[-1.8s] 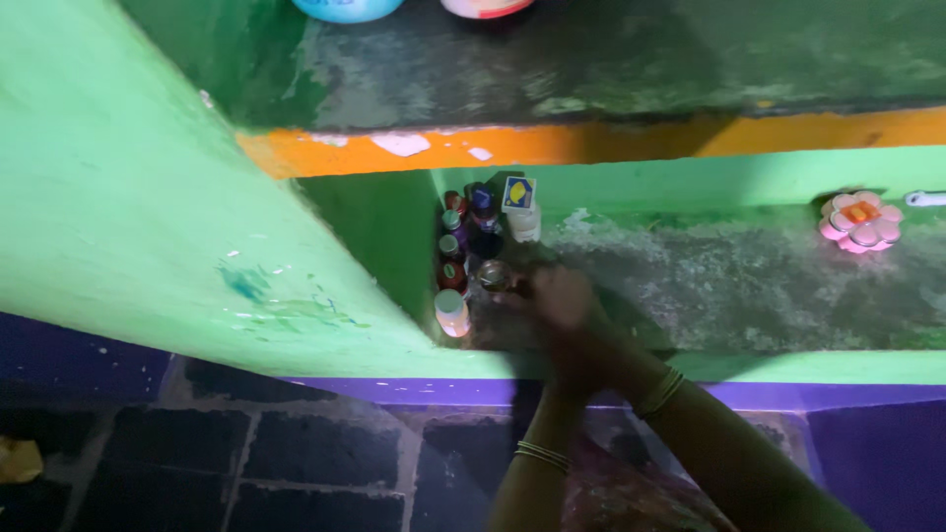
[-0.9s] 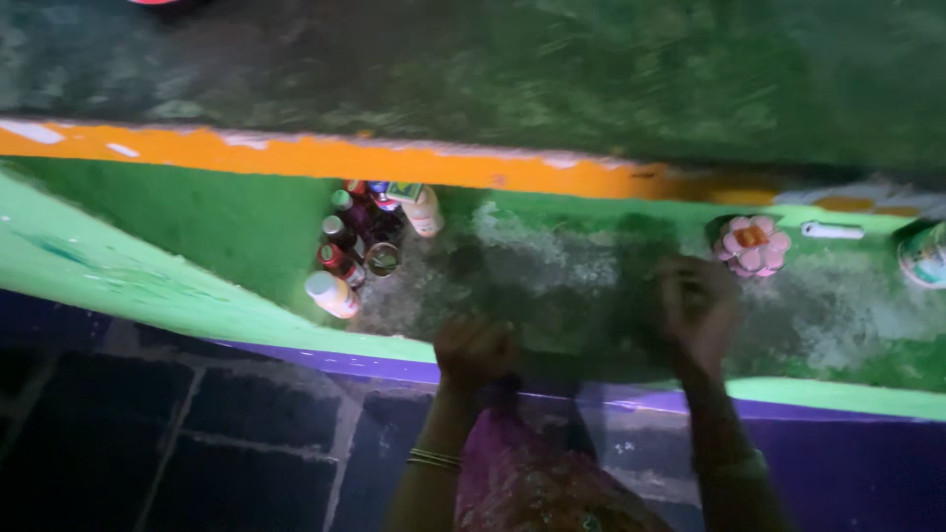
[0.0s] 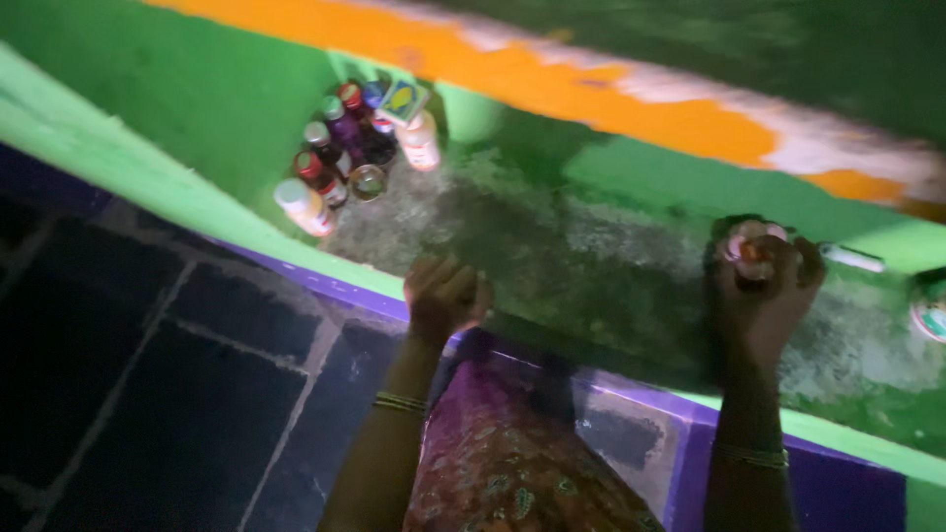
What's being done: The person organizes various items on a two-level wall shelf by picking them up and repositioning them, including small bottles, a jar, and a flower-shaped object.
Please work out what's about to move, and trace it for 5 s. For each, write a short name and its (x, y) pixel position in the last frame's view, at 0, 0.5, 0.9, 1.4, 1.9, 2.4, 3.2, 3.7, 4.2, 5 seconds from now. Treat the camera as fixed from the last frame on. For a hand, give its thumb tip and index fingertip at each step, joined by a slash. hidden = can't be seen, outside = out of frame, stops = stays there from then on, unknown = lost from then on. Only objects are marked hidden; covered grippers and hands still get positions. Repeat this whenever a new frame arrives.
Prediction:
pink flower-shaped container: (755, 251) (717, 255) (545, 204) (463, 178) (466, 171) (475, 180) stops
small white tube: (851, 257) (851, 257) (851, 257) (851, 257) (851, 257) (851, 257) (768, 291) (707, 316) (513, 345) (477, 333)
left hand: (480, 272)/(462, 293) (482, 278)/(465, 293) (486, 283)/(466, 294) (492, 297)/(470, 300) (493, 298)/(470, 303) (486, 289)/(467, 306) (484, 285)/(476, 303) (500, 303)/(480, 313) (490, 357)/(502, 325) (468, 352)/(465, 312)
right hand: (720, 260)/(756, 253) (686, 270)/(716, 267) (534, 225)/(551, 199) (443, 205)/(466, 173) (448, 203)/(486, 161) (654, 284)/(709, 258) (793, 309)/(809, 305) (695, 341)/(739, 321) (545, 351)/(519, 344) (482, 346)/(482, 345)

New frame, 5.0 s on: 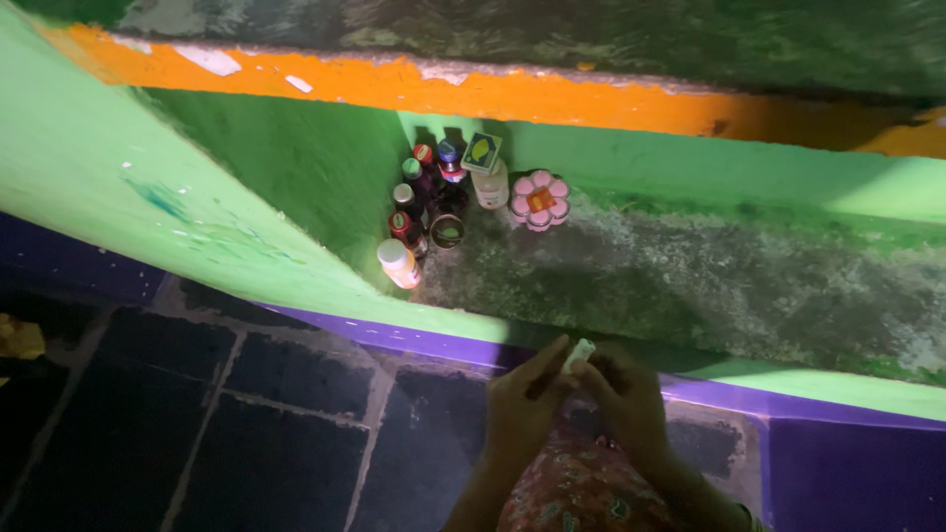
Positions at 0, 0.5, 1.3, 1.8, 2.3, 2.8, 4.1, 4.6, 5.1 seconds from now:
small white tube: (579, 355) (555, 328) (551, 178) (531, 181) hidden hidden (533, 181) stops
jar with blue lid: outside outside outside outside outside hidden (660, 250) (507, 245) (504, 247)
left hand: (573, 374)/(561, 336) (543, 344)/(535, 325) (517, 284)/(507, 283) (511, 285)/(503, 284) (515, 297)/(500, 294) (513, 296)/(502, 305) (517, 299)/(505, 305) (519, 304)/(507, 301) (525, 308)/(506, 314)
right hand: (580, 367)/(576, 365) (573, 334)/(573, 313) (574, 185)/(584, 176) (548, 193)/(550, 180) (806, 275)/(806, 264) outside (635, 278)/(703, 247) (497, 278)/(552, 232) (495, 283)/(545, 244)

